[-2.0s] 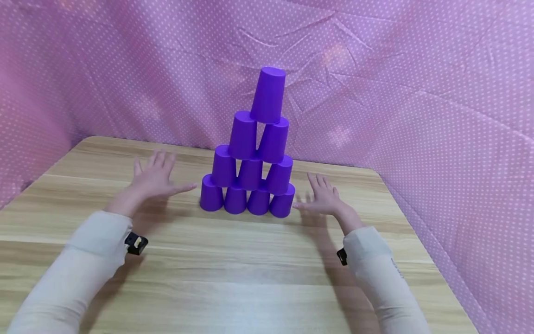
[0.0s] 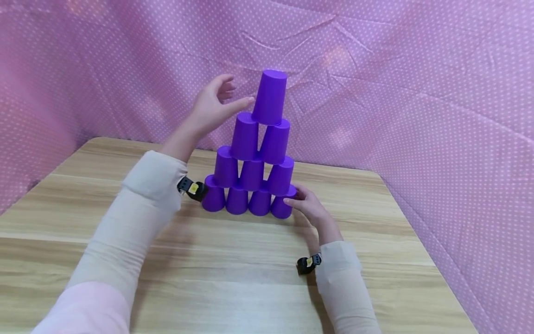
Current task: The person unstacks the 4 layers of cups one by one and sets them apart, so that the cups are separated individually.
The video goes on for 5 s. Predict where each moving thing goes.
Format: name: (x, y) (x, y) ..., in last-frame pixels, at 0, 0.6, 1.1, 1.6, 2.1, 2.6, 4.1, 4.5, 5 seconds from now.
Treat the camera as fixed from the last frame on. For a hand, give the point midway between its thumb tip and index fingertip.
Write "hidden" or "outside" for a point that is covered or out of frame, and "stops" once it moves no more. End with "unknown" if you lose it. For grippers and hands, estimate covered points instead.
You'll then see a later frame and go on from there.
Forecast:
purple plastic cup: (270, 97) (270, 97) (271, 97) (271, 97) (266, 89) (240, 81) (153, 124) (142, 143) (134, 157)
left hand: (238, 87) (260, 86) (269, 86) (268, 89) (263, 80) (235, 71) (146, 117) (135, 136) (126, 152)

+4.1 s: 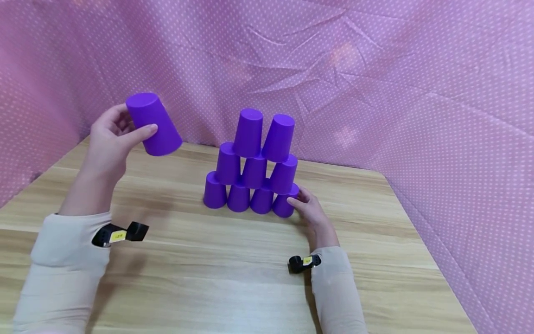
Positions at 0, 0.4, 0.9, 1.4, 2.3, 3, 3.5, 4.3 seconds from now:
purple plastic cup: (155, 124) (143, 144) (134, 157) (135, 163) (144, 155) (142, 153) (148, 152) (150, 157)
left hand: (148, 117) (136, 136) (126, 152) (128, 156) (137, 147) (136, 145) (141, 145) (142, 150)

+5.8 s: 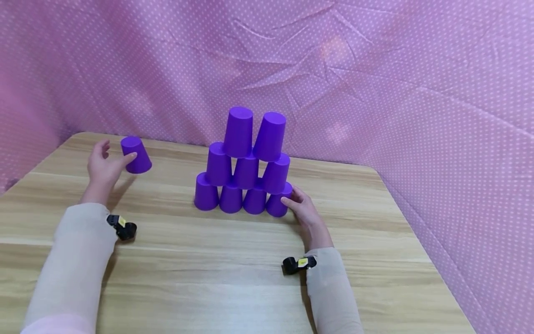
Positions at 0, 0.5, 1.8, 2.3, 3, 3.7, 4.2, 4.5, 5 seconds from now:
purple plastic cup: (238, 132) (238, 132) (238, 132) (238, 132) (238, 132) (238, 130) (235, 128) (225, 122) (186, 131)
left hand: (118, 145) (115, 153) (172, 151) (199, 144) (225, 122) (234, 123) (231, 121) (220, 116) (181, 125)

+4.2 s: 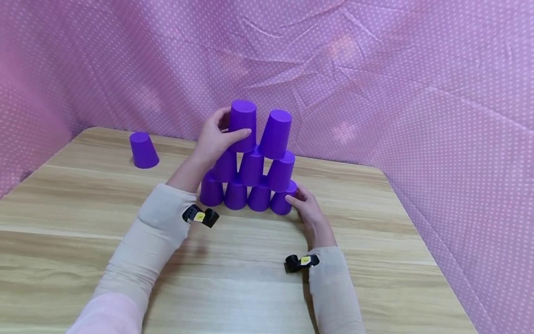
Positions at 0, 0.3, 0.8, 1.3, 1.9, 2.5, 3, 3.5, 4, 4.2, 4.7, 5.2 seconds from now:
purple plastic cup: (242, 126) (232, 120) (195, 130) (167, 148) (137, 158) (105, 159) (96, 159) stops
left hand: (239, 119) (227, 115) (190, 124) (162, 142) (132, 152) (100, 151) (90, 151) (91, 150) (88, 150) (88, 149) (88, 150) (92, 154)

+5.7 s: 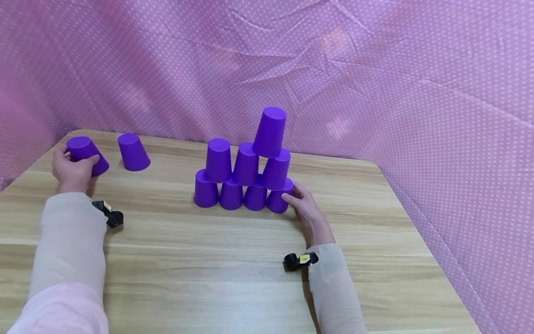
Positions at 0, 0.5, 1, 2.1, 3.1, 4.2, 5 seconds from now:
left hand: (82, 150) (76, 151) (75, 157) (90, 146) (150, 134) (227, 122) (264, 121)

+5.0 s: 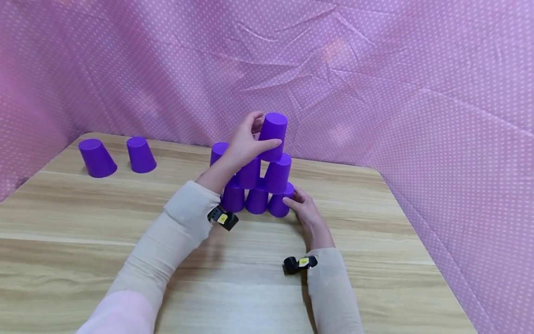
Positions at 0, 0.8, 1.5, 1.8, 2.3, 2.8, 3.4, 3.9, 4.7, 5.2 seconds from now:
purple plastic cup: (272, 137) (272, 136) (251, 139) (237, 147) (212, 160) (179, 174) (147, 184) (119, 186) (67, 175) (58, 169)
left hand: (267, 127) (271, 130) (248, 133) (233, 139) (208, 151) (172, 166) (143, 176) (113, 180) (63, 168) (55, 163)

